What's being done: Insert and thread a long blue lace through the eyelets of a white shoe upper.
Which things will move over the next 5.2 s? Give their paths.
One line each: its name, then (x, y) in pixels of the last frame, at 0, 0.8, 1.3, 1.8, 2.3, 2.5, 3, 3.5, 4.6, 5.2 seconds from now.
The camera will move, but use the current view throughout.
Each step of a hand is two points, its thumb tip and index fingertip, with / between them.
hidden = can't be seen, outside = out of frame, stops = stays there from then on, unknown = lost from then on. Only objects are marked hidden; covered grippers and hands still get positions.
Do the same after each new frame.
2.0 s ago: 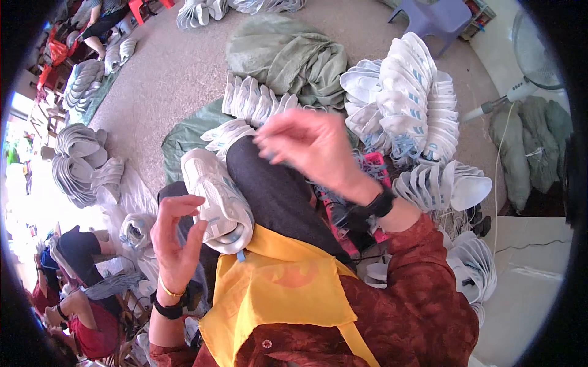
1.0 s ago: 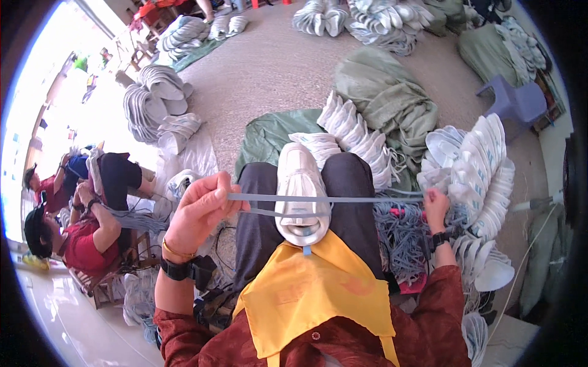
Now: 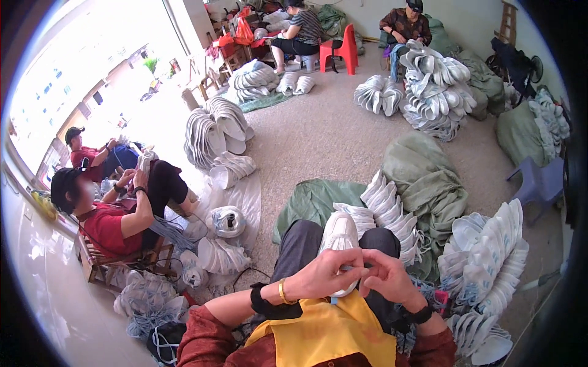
white shoe upper: (340, 242) (340, 242) (340, 242) (340, 254) stops
long blue lace: (364, 268) (355, 273) (354, 279) (388, 273) (383, 276) (379, 274) (366, 267) (360, 251) (348, 248) (345, 246)
left hand: (364, 273)/(356, 275) (359, 278)/(353, 277) (352, 281)/(346, 279) (333, 267)/(322, 258) (331, 275)/(325, 266) (332, 276)/(325, 267) (329, 275)/(319, 267) (336, 251)/(325, 245) (337, 248)/(326, 244) (336, 248)/(331, 242)
right hand: (363, 276)/(358, 256) (360, 272)/(356, 262) (357, 282)/(354, 280) (347, 278)/(347, 271) (344, 286)/(344, 280) (344, 288)/(343, 282) (352, 266)/(354, 266) (354, 249)/(357, 250) (350, 248)/(352, 249) (351, 247)/(354, 245)

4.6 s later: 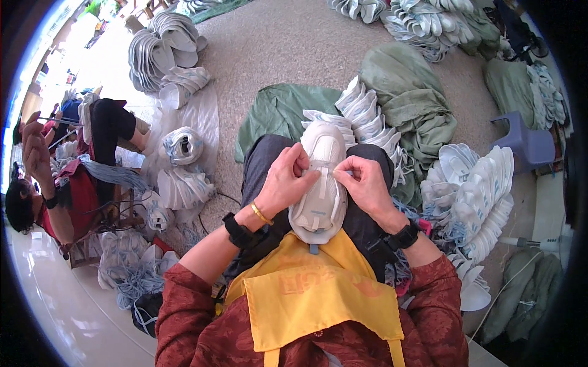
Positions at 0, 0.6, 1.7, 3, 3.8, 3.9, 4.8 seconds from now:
left hand: (317, 171)/(302, 166) (316, 171)/(310, 164) (265, 177)/(262, 177) (285, 184)/(283, 175) (267, 169)/(264, 164) (259, 167)/(256, 163) (65, 180)/(62, 180)

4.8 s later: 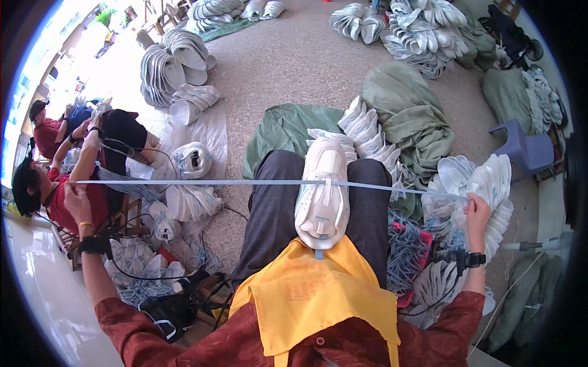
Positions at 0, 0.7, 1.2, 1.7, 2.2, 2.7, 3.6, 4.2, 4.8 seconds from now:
left hand: (75, 182)/(73, 182) (64, 187)/(65, 190) (73, 190)/(70, 191) (60, 198)/(59, 200) (171, 204)/(169, 208) (288, 210)/(287, 208) (304, 185)/(299, 181) (309, 181)/(303, 179) (314, 173)/(309, 171)
right hand: (472, 201)/(469, 193) (511, 212)/(508, 206) (520, 235)/(520, 230) (520, 220)/(519, 223) (465, 212)/(463, 216) (358, 197)/(355, 193) (347, 176)/(345, 169) (344, 179)/(344, 173) (344, 179)/(344, 175)

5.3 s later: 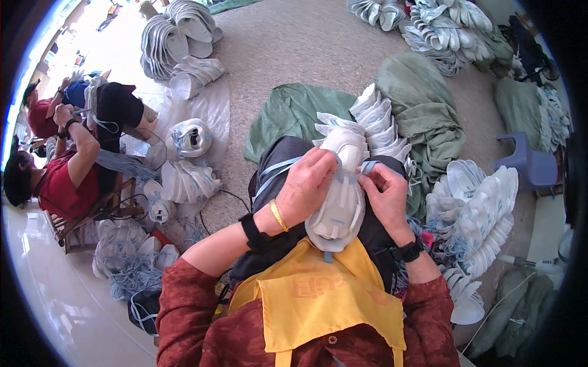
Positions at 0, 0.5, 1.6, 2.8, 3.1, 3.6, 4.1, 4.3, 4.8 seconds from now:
long blue lace: (346, 177) (346, 176) (341, 175) (346, 182) (346, 182) (356, 185) stops
left hand: (331, 169)/(331, 166) (332, 167)/(330, 161) (323, 169)/(319, 163) (347, 184)/(335, 157) (345, 185)/(336, 160) (349, 190)/(352, 182) (342, 193)/(352, 181) (344, 191)/(351, 178) (344, 189)/(348, 177)

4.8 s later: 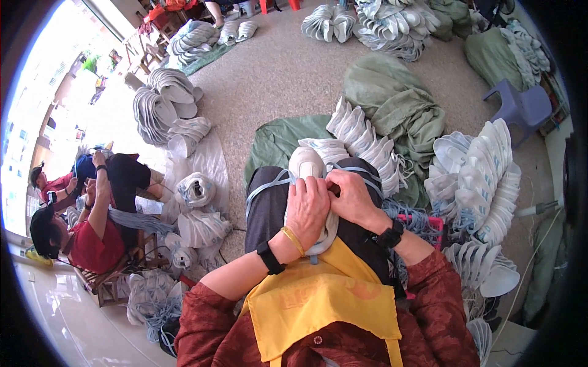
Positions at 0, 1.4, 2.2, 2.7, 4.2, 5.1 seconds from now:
long blue lace: (328, 190) (311, 203) (315, 198) (314, 201) (310, 208) (309, 209)
left hand: (318, 198)/(318, 187) (306, 201)/(298, 181) (306, 197)/(302, 182) (306, 198)/(302, 184) (301, 200)/(298, 189) (298, 199)/(295, 192)
right hand: (324, 190)/(328, 187) (316, 200)/(309, 190) (312, 193)/(313, 188) (314, 196)/(313, 190) (312, 201)/(311, 194) (310, 200)/(313, 195)

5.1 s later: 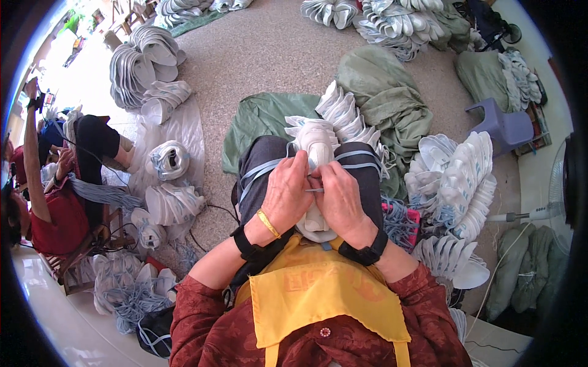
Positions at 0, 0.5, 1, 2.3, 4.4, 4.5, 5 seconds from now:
long blue lace: (314, 189) (314, 188) (312, 188) (310, 185) (316, 177) (315, 177) (320, 179)
right hand: (314, 180)/(318, 175) (314, 180)/(318, 175) (315, 181)/(318, 176) (318, 184)/(321, 173) (319, 184)/(325, 176) (317, 182)/(323, 176) (324, 183)/(331, 181)

